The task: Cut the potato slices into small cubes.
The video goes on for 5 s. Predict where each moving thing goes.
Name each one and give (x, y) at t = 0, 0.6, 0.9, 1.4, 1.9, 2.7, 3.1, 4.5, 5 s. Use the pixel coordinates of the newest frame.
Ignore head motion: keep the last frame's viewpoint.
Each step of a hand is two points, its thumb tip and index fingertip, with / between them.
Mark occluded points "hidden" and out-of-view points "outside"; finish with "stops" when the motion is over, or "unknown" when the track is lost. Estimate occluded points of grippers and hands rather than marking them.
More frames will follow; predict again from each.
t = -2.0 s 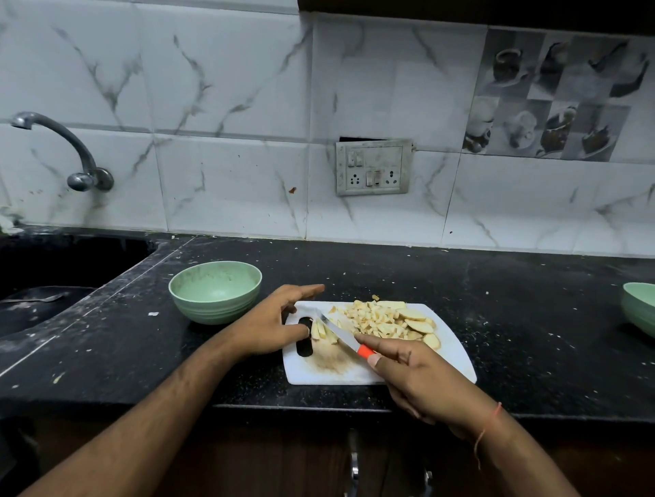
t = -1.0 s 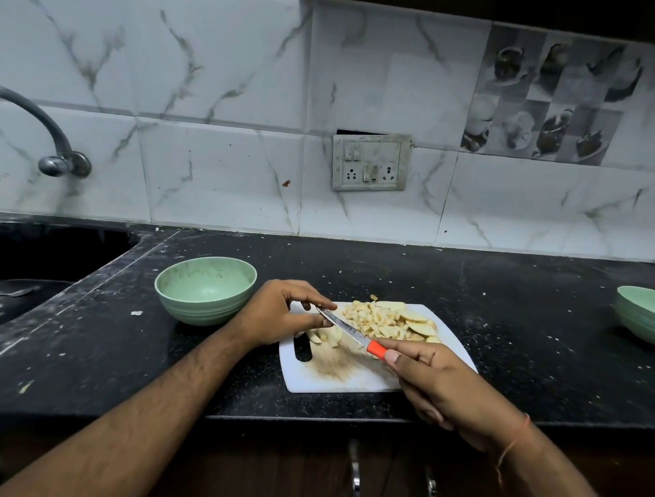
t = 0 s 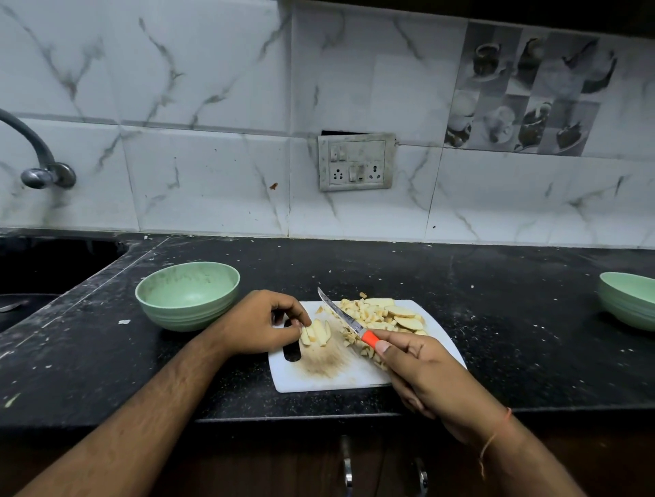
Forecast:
orange-handled knife: (362, 333) (361, 331) (363, 331) (367, 328) (365, 334) (353, 343) (352, 341) (333, 340) (344, 341)
left hand: (298, 327)/(309, 325) (304, 337)/(319, 317) (303, 334)/(333, 312) (317, 337)/(328, 325) (295, 322)/(307, 321) (293, 333)/(306, 323) (294, 319)/(309, 320) (319, 334)/(319, 325) (319, 333)/(313, 327)
right hand: (379, 341)/(360, 331) (379, 340)/(359, 331) (381, 340)/(360, 331) (384, 338)/(364, 328) (376, 344)/(360, 335) (360, 355)/(356, 330) (361, 352)/(359, 326) (349, 376)/(337, 325) (353, 351)/(346, 315)

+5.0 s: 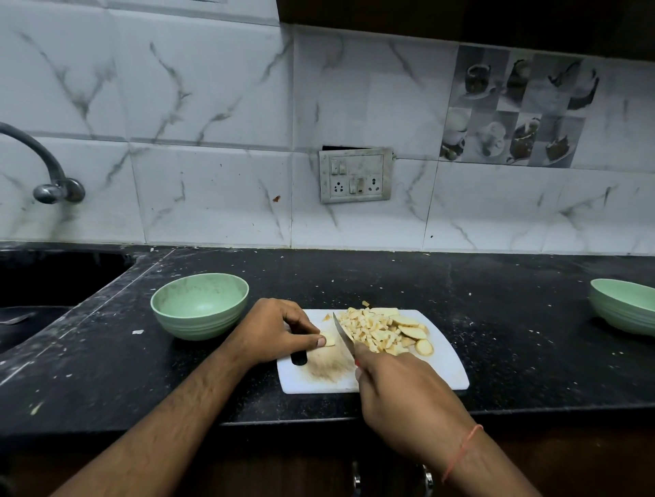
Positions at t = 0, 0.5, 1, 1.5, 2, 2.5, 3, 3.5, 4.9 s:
orange-handled knife: (351, 347) (331, 343) (341, 351) (324, 342) (337, 349) (328, 345) (322, 345) (338, 355) (380, 350)
left hand: (326, 341)/(320, 334) (324, 343)/(319, 336) (320, 341)/(317, 336) (321, 343)/(317, 334) (325, 344)/(318, 334) (316, 342)/(315, 334) (314, 340)/(314, 333) (313, 340)/(313, 337) (325, 328)/(327, 322)
right hand: (360, 356)/(352, 322) (344, 377)/(334, 331) (353, 369)/(342, 332) (335, 368)/(326, 331) (352, 364)/(340, 323) (341, 359)/(328, 326) (335, 368)/(324, 338) (352, 373)/(338, 336) (388, 361)/(374, 325)

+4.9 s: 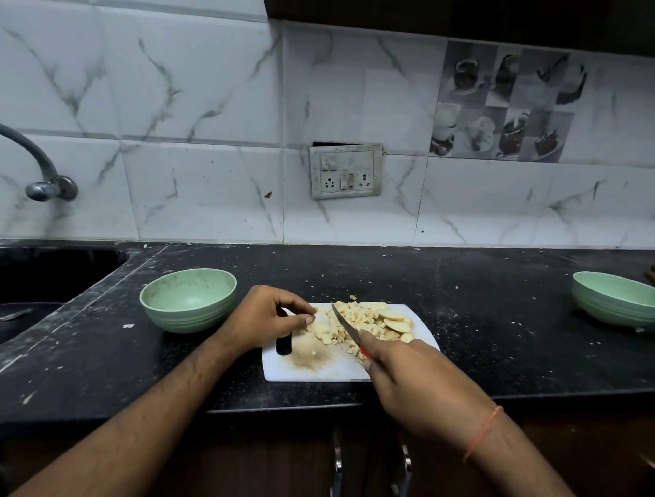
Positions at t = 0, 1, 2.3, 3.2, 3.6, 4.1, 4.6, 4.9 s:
orange-handled knife: (358, 340) (365, 355) (334, 351) (319, 361) (329, 350) (316, 363) (311, 364) (325, 366)
potato slice in strips: (318, 327) (319, 332) (302, 340) (300, 341) (302, 339) stops
left hand: (310, 320)/(312, 315) (310, 333)/(312, 324) (287, 351)/(298, 335) (288, 340)/(296, 329) (290, 339)/(295, 327) (291, 342)/(294, 325) stops
right hand: (365, 350)/(354, 317) (376, 368)/(363, 336) (342, 369)/(341, 324) (335, 383)/(325, 345) (341, 366)/(333, 324) (329, 384)/(322, 345) (329, 395)/(316, 347) (340, 383)/(326, 349)

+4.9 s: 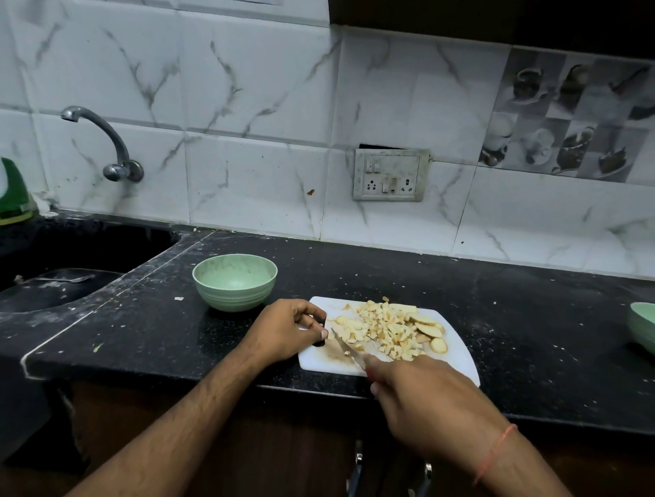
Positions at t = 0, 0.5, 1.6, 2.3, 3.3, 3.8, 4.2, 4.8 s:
orange-handled knife: (357, 358) (402, 312) (411, 315) (408, 312) (425, 295) (439, 290) (446, 288) (442, 293)
oval potato slice: (403, 308) (403, 308) (403, 308) (403, 308) (403, 308) (403, 308) (403, 308) (358, 265)
left hand: (325, 334)/(325, 319) (319, 324)/(322, 319) (356, 295)/(358, 272) (371, 295)/(373, 270) (371, 299)/(373, 277) (386, 287)/(391, 277) (403, 303)/(408, 298) (351, 265)/(352, 262)
right hand: (371, 376)/(360, 343) (420, 328)/(412, 312) (432, 326)/(422, 318) (430, 325)/(414, 308) (444, 313)/(434, 292) (457, 308)/(446, 292) (466, 304)/(452, 289) (462, 308)/(447, 293)

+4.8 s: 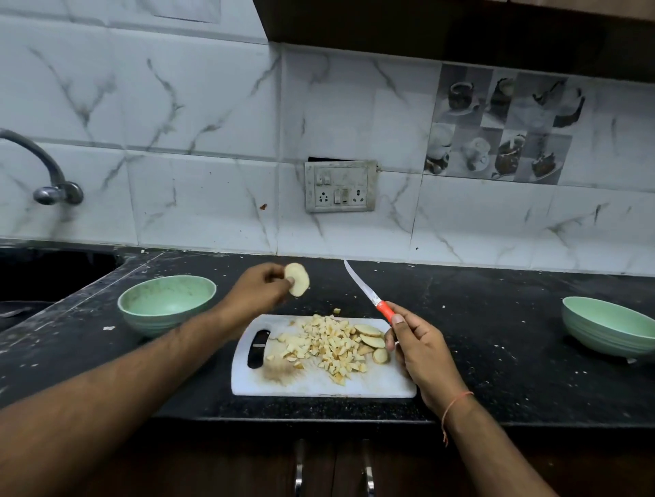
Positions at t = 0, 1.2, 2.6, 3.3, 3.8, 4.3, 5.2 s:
orange-handled knife: (378, 302) (291, 360) (289, 363) (285, 367) (281, 348) (285, 358) (278, 363)
oval potato slice: (297, 280) (260, 296) (273, 348) stops
left hand: (291, 279)/(292, 276) (260, 297)/(257, 281) (275, 357)/(275, 329) stops
right hand: (396, 316)/(383, 303) (301, 375)/(299, 336) (296, 372)/(297, 347) (293, 384)/(290, 339) (288, 368)/(287, 351) (296, 369)/(290, 334) (286, 376)/(283, 337)

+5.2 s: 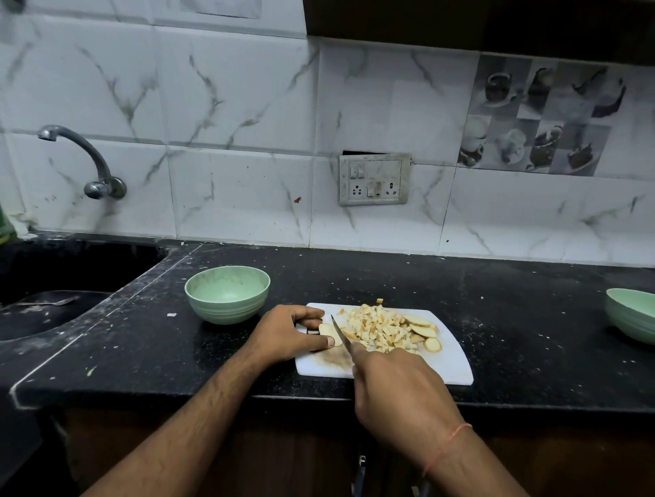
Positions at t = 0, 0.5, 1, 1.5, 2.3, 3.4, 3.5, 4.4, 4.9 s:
orange-handled knife: (349, 346) (337, 343) (342, 345) (334, 336) (334, 341) (366, 361) (370, 367) (372, 357) (369, 356)
left hand: (331, 344)/(325, 316) (329, 343)/(325, 318) (328, 339)/(319, 308) (322, 340)/(323, 316) (325, 341)/(324, 318) (324, 337)/(325, 313) (323, 334)/(331, 308) (337, 337)/(344, 311) (314, 335)/(331, 319)
right hand: (360, 358)/(350, 323) (349, 370)/(341, 329) (354, 360)/(346, 323) (345, 359)/(337, 322) (344, 360)/(337, 333) (376, 376)/(370, 334) (380, 379)/(373, 342) stops

